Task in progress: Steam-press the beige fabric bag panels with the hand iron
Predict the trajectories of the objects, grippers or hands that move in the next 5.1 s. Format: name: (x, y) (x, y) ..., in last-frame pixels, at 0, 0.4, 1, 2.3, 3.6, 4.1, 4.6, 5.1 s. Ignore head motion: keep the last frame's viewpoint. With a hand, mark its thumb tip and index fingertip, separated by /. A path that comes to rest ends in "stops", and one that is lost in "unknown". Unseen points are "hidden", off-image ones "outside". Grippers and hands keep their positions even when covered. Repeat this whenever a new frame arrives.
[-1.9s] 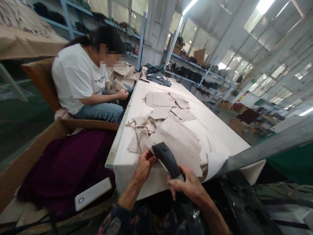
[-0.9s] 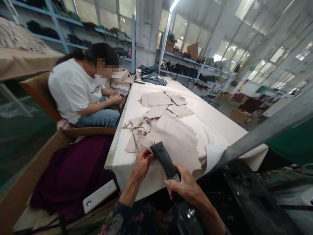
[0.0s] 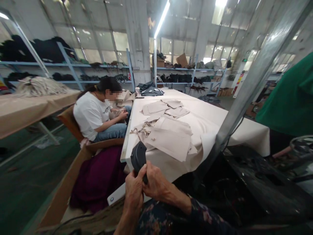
black hand iron with hose: (139, 161) (136, 162) (158, 140) (141, 148) hidden hidden (147, 144) (151, 145)
beige fabric bag panel: (169, 137) (169, 137) (176, 132) (176, 119) hidden hidden (169, 128) (170, 127)
left hand: (146, 164)/(145, 165) (141, 162)/(141, 165) (163, 139)/(161, 144) (147, 149)/(145, 153) unknown
right hand: (142, 182)/(142, 169) (165, 135)/(165, 133) (166, 133)/(164, 135) (176, 115)/(171, 111) unknown

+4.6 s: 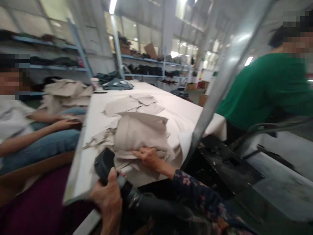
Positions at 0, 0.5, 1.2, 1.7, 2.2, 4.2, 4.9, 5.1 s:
black hand iron with hose: (108, 170) (114, 172) (125, 160) (124, 159) (126, 157) (94, 176) (127, 166) (136, 153)
beige fabric bag panel: (141, 137) (143, 134) (140, 136) (143, 145) hidden hidden (152, 140) (154, 138)
left hand: (114, 169)/(113, 173) (121, 170)/(125, 177) (132, 160)/(132, 166) (133, 162)/(133, 168) (133, 161)/(134, 165) (106, 178)/(109, 182) (135, 168)/(135, 173) (143, 157)/(142, 162)
right hand: (137, 159)/(132, 155) (139, 157)/(132, 154) (142, 158)/(138, 153) (147, 127)/(145, 130) unknown

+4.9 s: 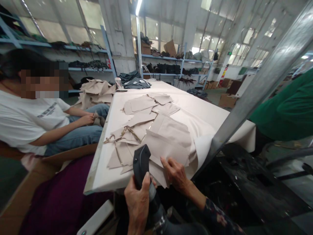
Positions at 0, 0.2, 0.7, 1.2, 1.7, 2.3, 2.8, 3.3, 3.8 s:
black hand iron with hose: (141, 167) (151, 155) (145, 145) (152, 147) (151, 151) (179, 168) (158, 153) (163, 148) (158, 150)
beige fabric bag panel: (167, 142) (170, 141) (170, 140) (172, 141) (169, 145) (165, 147) (171, 148) (175, 155) (182, 165)
left hand: (149, 171)/(148, 175) (158, 161)/(156, 165) (152, 146)/(150, 150) (158, 150)/(155, 154) (160, 157)/(155, 159) (186, 177)/(182, 179) (166, 158)/(162, 162) (171, 155)/(167, 158) (165, 156)/(161, 160)
right hand: (168, 166)/(161, 158) (165, 167)/(161, 159) (166, 167)/(161, 159) (165, 166)/(161, 159) (187, 160)/(189, 156) (183, 160)/(183, 164) (191, 149)/(185, 147) (181, 129)/(180, 132) (176, 138)/(172, 139)

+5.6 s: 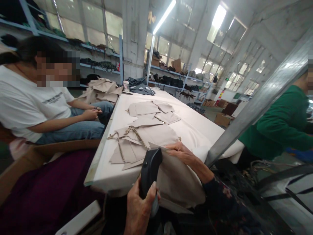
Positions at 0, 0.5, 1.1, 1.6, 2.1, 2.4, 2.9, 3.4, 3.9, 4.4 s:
black hand iron with hose: (150, 172) (140, 177) (128, 178) (123, 183) (140, 168) (135, 161) (142, 166) (136, 175) (142, 169) (172, 168)
beige fabric bag panel: (176, 180) (167, 180) (186, 92) (160, 143) (162, 143) (163, 144) (164, 144) (163, 143) (160, 146) (162, 146)
left hand: (158, 180)/(156, 186) (145, 186)/(144, 191) (135, 183)/(135, 191) (131, 187)/(131, 196) (146, 171)/(145, 178) (141, 164)/(140, 170) (148, 168)/(146, 175) (145, 178)/(142, 186) (151, 172)/(148, 179) (178, 175)/(175, 180)
right hand: (167, 153)/(161, 156) (157, 159)/(152, 161) (197, 71)/(191, 78) (150, 163)/(148, 161) (160, 167)/(155, 163) (161, 166)/(156, 163) (162, 167)/(157, 165) (165, 151)/(162, 144) (181, 153)/(183, 147) (180, 157)/(178, 154)

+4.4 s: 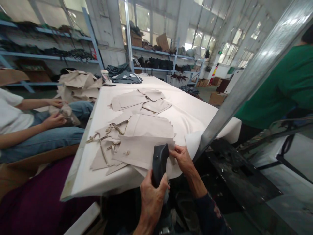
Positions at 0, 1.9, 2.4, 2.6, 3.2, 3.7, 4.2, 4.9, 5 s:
black hand iron with hose: (159, 165) (117, 192) (122, 180) (124, 175) (129, 160) (128, 151) (131, 167) (123, 154) (124, 153)
beige fabric bag panel: (147, 142) (138, 153) (133, 156) (136, 155) (142, 162) (144, 167) (145, 173) (147, 169) (148, 169)
left hand: (165, 173)/(164, 177) (124, 199)/(126, 203) unknown
right hand: (168, 151)/(166, 148) (155, 154)/(163, 159) (139, 146)/(147, 149) (140, 121)/(144, 121) (143, 129)/(144, 130) (144, 140)/(145, 142) (141, 143)/(142, 145) (143, 148)/(144, 152) (143, 147)/(145, 150)

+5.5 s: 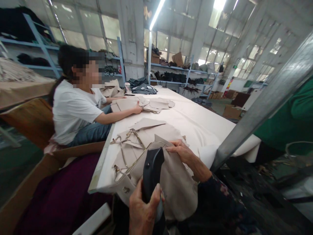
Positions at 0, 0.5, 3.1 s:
black hand iron with hose: (153, 172) (143, 164) (148, 188)
beige fabric bag panel: (170, 176) (168, 179) (149, 171)
left hand: (160, 182)/(157, 188) (150, 172)/(149, 177) (156, 201)/(152, 205)
right hand: (167, 151)/(165, 151) (169, 152)/(167, 152) (174, 140)/(181, 143)

